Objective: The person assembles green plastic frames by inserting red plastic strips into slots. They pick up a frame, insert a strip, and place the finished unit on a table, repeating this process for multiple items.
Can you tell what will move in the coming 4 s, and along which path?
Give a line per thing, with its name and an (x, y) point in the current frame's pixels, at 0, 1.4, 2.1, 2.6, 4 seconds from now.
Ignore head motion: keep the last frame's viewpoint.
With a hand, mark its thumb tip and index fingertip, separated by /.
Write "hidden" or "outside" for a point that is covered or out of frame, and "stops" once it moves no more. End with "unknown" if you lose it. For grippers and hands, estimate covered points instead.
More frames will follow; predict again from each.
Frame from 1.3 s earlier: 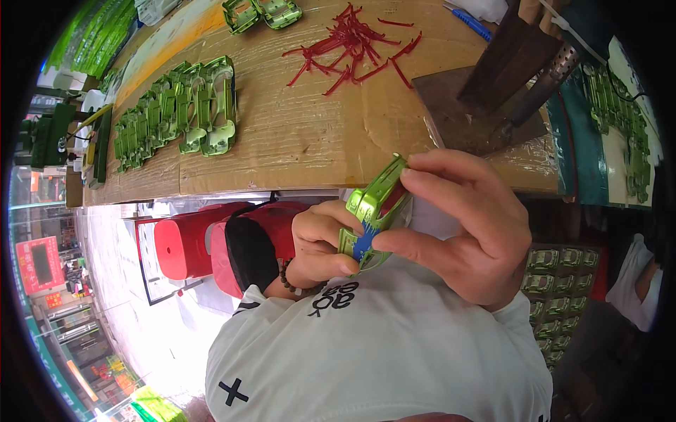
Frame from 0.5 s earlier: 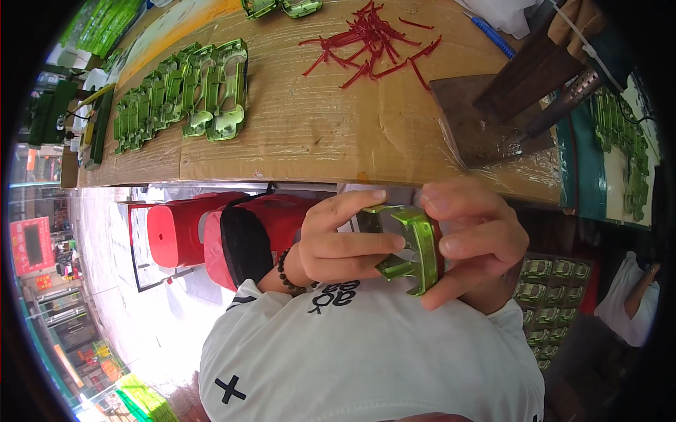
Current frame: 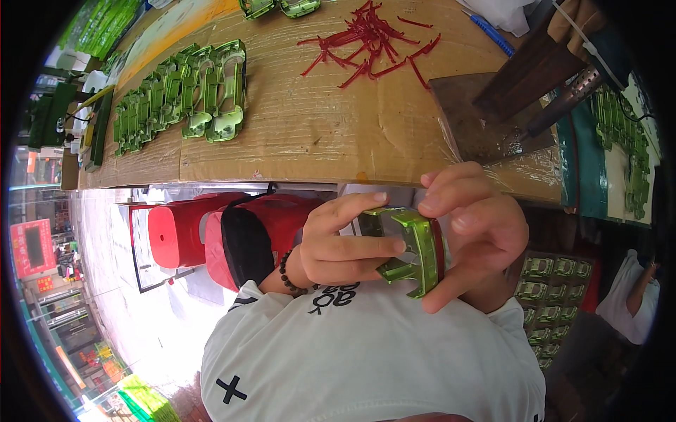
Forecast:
green toy car shell: (404, 247) (505, 247) (533, 213) (539, 214) (546, 213)
left hand: (384, 263)/(378, 254) (401, 233)/(404, 184) (455, 165)/(477, 111) (458, 178)/(487, 116) (443, 184)/(499, 123)
right hand: (416, 316)/(451, 220) (532, 190)/(485, 165) (544, 146)/(485, 130) (552, 154)/(494, 133) (567, 155)/(522, 128)

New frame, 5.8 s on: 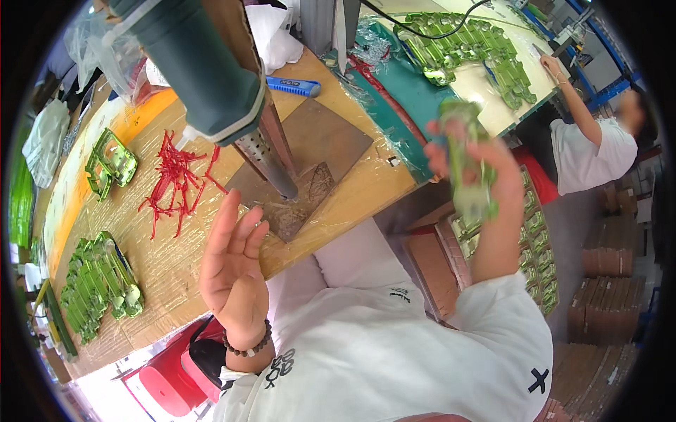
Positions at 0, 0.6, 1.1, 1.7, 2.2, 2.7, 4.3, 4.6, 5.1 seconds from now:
green toy car shell: (468, 164) (497, 90) (505, 76) hidden hidden hidden hidden hidden hidden
green toy car shell: (115, 157) (115, 157) (115, 157) (115, 157) (133, 143) (138, 175) (236, 299) (259, 299) (258, 299)
thin red plastic strip: hidden hidden hidden hidden hidden (181, 231) (242, 291) (251, 289) (248, 293)
left hand: (253, 272)/(227, 206) (251, 273)/(233, 223) (255, 266)/(239, 215) (134, 270)/(102, 263) (110, 143)/(102, 152) (126, 176)/(119, 174) (256, 351)/(200, 295) (276, 346)/(223, 291) (280, 343)/(224, 291)
right hand: (475, 126)/(446, 114) (495, 76)/(505, 77) (508, 68)/(514, 67) (311, 325)/(302, 309) (209, 221)/(191, 199) (215, 253)/(187, 240) (249, 295)/(230, 296) (256, 289)/(238, 290) (262, 314)/(245, 291)

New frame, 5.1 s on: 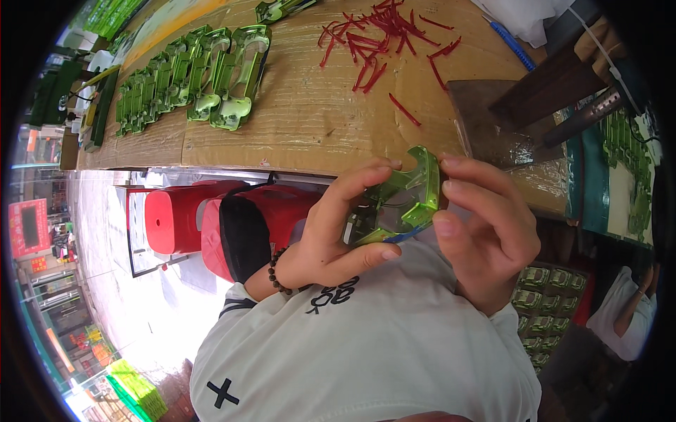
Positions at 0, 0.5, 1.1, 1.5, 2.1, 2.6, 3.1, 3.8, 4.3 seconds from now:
green toy car shell: (397, 200) (403, 257) (401, 273) (403, 277) (406, 280) (406, 259) (455, 220) (533, 206) (544, 212)
thin red plastic strip: (443, 188) (469, 251) (462, 266) (465, 275) (464, 284) (460, 232) hidden hidden hidden
left hand: (393, 258)/(382, 168) (365, 233)/(427, 256) (369, 243)/(426, 266) (374, 248)/(430, 270) (367, 252)/(425, 276) (373, 241)/(422, 248) (440, 266)/(447, 182) (498, 182)/(483, 98) (481, 205)/(505, 135)
right hand: (429, 218)/(451, 185) (470, 293)/(500, 255) (463, 307)/(468, 278) (462, 312)/(467, 278) (466, 317)/(472, 287) (451, 288)/(464, 248) (455, 259)/(509, 187) (539, 174)/(513, 146) (539, 159)/(513, 144)

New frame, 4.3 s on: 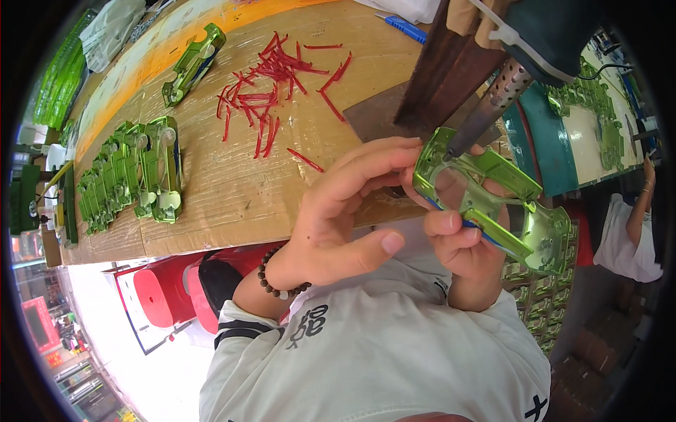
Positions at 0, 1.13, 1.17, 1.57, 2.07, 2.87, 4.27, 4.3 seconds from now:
green toy car shell: (492, 203) (492, 207) (492, 207) (496, 209) (500, 209) (552, 204) hidden hidden
left hand: (396, 239)/(411, 150) (404, 245)/(418, 151) (407, 242)/(418, 148) (407, 242)/(425, 142) (411, 243)/(432, 141) (367, 201)/(347, 106) (202, 63)/(189, 32) (206, 63)/(194, 35)
right hand: (471, 149)/(426, 154) (477, 151)/(436, 147) (481, 151)/(436, 145) (499, 151)/(453, 130) (505, 153)/(476, 133) (590, 184)/(546, 150) (321, 177)/(313, 159) (323, 174)/(315, 158)

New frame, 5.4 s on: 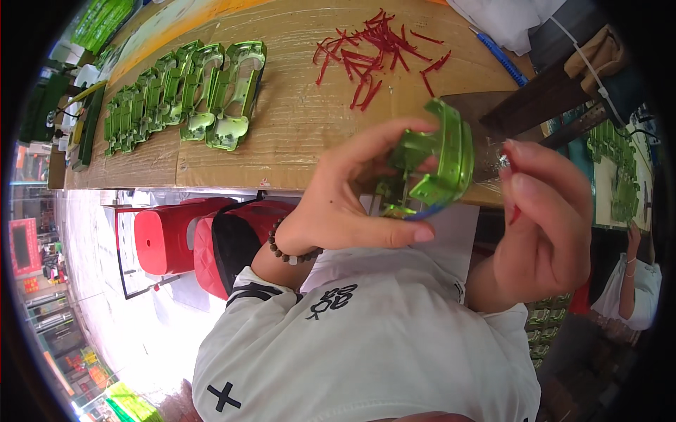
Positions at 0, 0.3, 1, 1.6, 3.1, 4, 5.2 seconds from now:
green toy car shell: (423, 164) (433, 178) (433, 177) (425, 184) (445, 229) (446, 273) (476, 259)
thin red plastic strip: (511, 188) (485, 165) (480, 174) (474, 192) (483, 225) (479, 274) hidden
left hand: (422, 239)/(427, 124) (432, 248)/(443, 142) (433, 244)/(445, 141) (420, 256)/(439, 148) (425, 287)/(445, 199) (428, 297)/(448, 225) (412, 220)/(412, 215)
right hand: (497, 177)/(503, 167) (483, 168)/(494, 149) (488, 163)/(496, 156) (468, 195)/(481, 182) (424, 270)/(478, 231) (419, 312)/(478, 302) (526, 238)/(498, 180)

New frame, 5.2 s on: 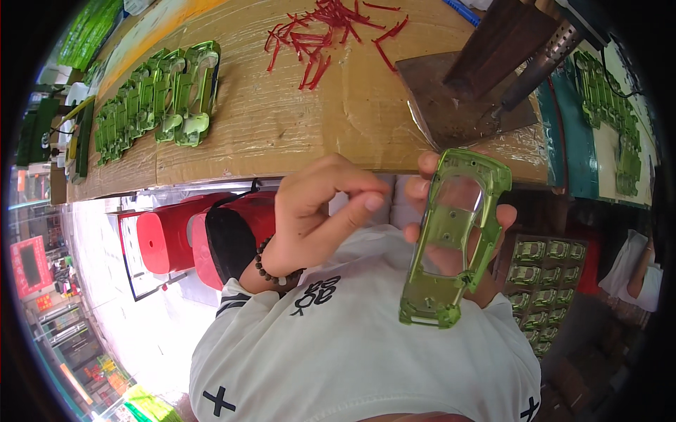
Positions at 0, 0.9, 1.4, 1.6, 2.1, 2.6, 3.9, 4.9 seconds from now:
green toy car shell: (454, 237) (518, 187) (525, 191) (527, 191) (532, 187) (529, 191) (533, 196) (605, 164)
left hand: (369, 195)/(371, 191) (443, 161)/(445, 98) (435, 199)/(457, 100) (434, 203)/(460, 105) (436, 216)/(473, 117) (452, 190)/(477, 104) (446, 195)/(480, 108) (389, 147)/(395, 77)
right hand: (511, 212)/(472, 145) (513, 131)/(471, 110) (518, 124)/(459, 104) (520, 124)/(460, 103) (519, 130)/(471, 110) (538, 133)/(496, 104) (543, 130)/(493, 107) (610, 150)/(615, 147)

